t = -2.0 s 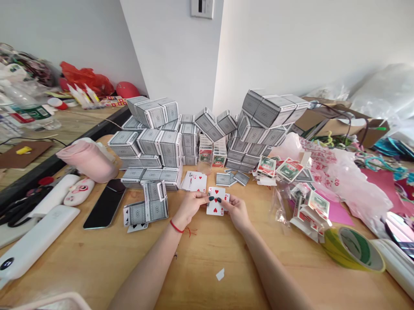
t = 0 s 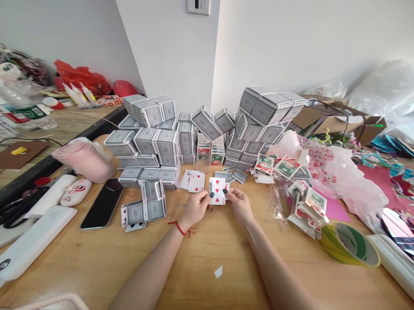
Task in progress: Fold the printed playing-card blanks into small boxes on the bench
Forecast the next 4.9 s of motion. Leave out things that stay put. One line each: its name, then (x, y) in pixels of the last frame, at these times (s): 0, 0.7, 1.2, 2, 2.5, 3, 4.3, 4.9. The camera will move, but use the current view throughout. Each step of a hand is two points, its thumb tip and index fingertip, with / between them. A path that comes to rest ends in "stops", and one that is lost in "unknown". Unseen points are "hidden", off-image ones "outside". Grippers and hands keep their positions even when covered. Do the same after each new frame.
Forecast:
pair of red heart playing cards: (218, 191) (217, 192) (216, 194) (220, 205) (215, 202) (213, 205) (211, 205) (210, 210)
left hand: (214, 196)/(209, 207) (215, 196)/(212, 201) (216, 197)/(213, 204) (214, 203)/(215, 207) (209, 195)/(212, 189) (209, 195)/(212, 196) (204, 191)/(204, 197) (207, 195)/(206, 200)
right hand: (227, 192)/(226, 194) (226, 192)/(226, 194) (225, 193)/(224, 194) (223, 194)/(221, 192) (222, 195)/(219, 193) (220, 198)/(217, 196) (220, 198)/(217, 203) (217, 206)/(212, 207)

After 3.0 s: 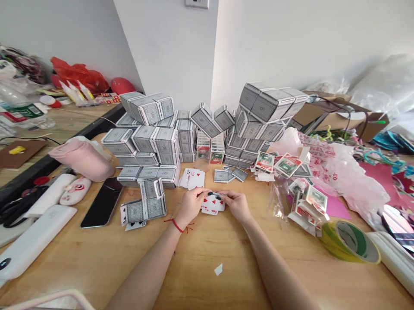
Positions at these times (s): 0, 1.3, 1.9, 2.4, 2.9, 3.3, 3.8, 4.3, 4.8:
pair of red heart playing cards: (213, 203) (211, 203) (210, 208) (209, 211) (208, 210) (210, 208) (211, 208) (211, 210) (210, 214)
left hand: (209, 193)/(212, 194) (204, 190)/(204, 195) (206, 193)/(206, 198) (207, 194)/(209, 199) (207, 194)/(208, 199) (210, 195)/(211, 196) (212, 197)/(214, 194) (213, 197)/(211, 200) (212, 195)/(209, 202)
right hand: (220, 196)/(217, 195) (219, 196)/(217, 201) (217, 205)/(212, 205) (215, 207)/(211, 207) (212, 209)/(212, 207) (214, 203)/(216, 206) (216, 202)/(217, 205) (219, 205)/(213, 207) (214, 204)/(214, 208)

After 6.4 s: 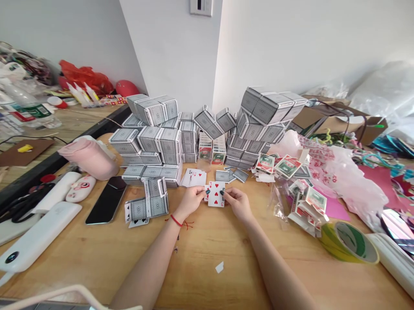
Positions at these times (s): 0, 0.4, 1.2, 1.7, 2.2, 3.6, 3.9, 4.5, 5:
left hand: (209, 192)/(208, 199) (211, 195)/(213, 197) (209, 192)/(211, 189) (208, 191)/(208, 190) (206, 193)/(211, 185) (209, 190)/(207, 195) (210, 191)/(208, 203) (209, 191)/(211, 194) (208, 192)/(209, 193)
right hand: (223, 193)/(223, 196) (224, 193)/(224, 197) (218, 201)/(213, 199) (216, 205)/(208, 194) (220, 198)/(216, 191) (218, 197)/(214, 198) (218, 197)/(215, 197) (220, 194)/(216, 189) (219, 195)/(217, 193)

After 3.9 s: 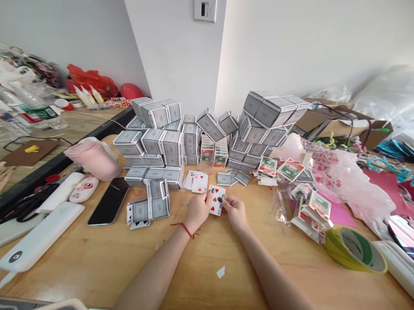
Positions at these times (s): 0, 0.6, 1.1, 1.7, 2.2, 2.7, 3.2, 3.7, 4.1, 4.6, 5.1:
left hand: (212, 193)/(210, 205) (211, 193)/(212, 196) (210, 194)/(211, 196) (210, 194)/(212, 192) (210, 195)/(213, 191) (213, 194)/(214, 195) (215, 196)/(217, 192) (217, 196)/(213, 196) (216, 196)/(213, 201) (216, 196)/(209, 187) (208, 191)/(206, 190)
right hand: (220, 199)/(217, 200) (222, 197)/(218, 191) (221, 198)/(219, 196) (224, 196)/(218, 191) (224, 196)/(219, 191) (225, 199)/(220, 196) (224, 197)/(220, 200) (220, 198)/(219, 200) (220, 200)/(220, 204) (229, 193)/(228, 197) (222, 196)/(222, 187)

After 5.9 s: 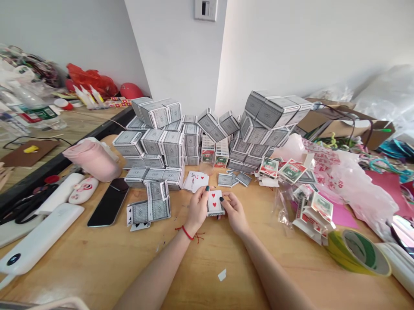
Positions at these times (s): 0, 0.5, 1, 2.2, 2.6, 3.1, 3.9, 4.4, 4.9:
left hand: (210, 191)/(214, 191) (210, 197)/(213, 192) (208, 198)/(211, 196) (212, 198)/(214, 193) (218, 199)/(215, 199) (214, 197)/(213, 200) (216, 198)/(219, 199) (217, 199)/(217, 202) (213, 195)/(214, 200)
right hand: (222, 199)/(221, 198) (222, 198)/(223, 196) (221, 199)/(220, 197) (221, 202)/(219, 206) (221, 200)/(217, 201) (220, 203)/(215, 200) (220, 200)/(217, 201) (220, 201)/(218, 204) (220, 202)/(214, 200)

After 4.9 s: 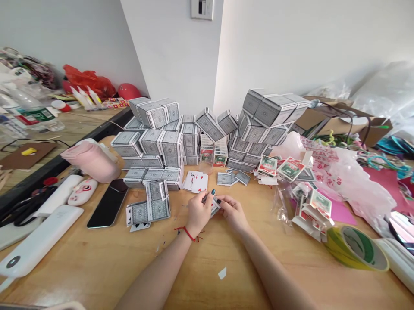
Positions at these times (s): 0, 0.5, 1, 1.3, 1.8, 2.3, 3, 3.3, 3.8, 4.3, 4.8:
pair of red heart playing cards: (214, 205) (215, 201) (217, 204) (217, 205) (216, 205) (218, 200) (218, 198) (217, 199) (217, 200) (217, 202) (218, 195)
left hand: (212, 194)/(213, 200) (215, 197)/(217, 195) (215, 198)/(218, 196) (216, 199)/(218, 200) (215, 195)/(214, 204) (213, 195)/(214, 203) (212, 195)/(211, 187) (212, 197)/(214, 189) (211, 195)/(214, 189) (212, 197)/(218, 189) (208, 194)/(213, 188)
right hand: (219, 201)/(213, 199) (221, 199)/(218, 198) (222, 198)/(220, 200) (221, 199)/(220, 202) (221, 200)/(220, 203) (226, 194)/(223, 197) (221, 198)/(221, 190) (221, 200)/(221, 189) (222, 197)/(216, 194) (220, 199)/(215, 198) (226, 193)/(224, 198)

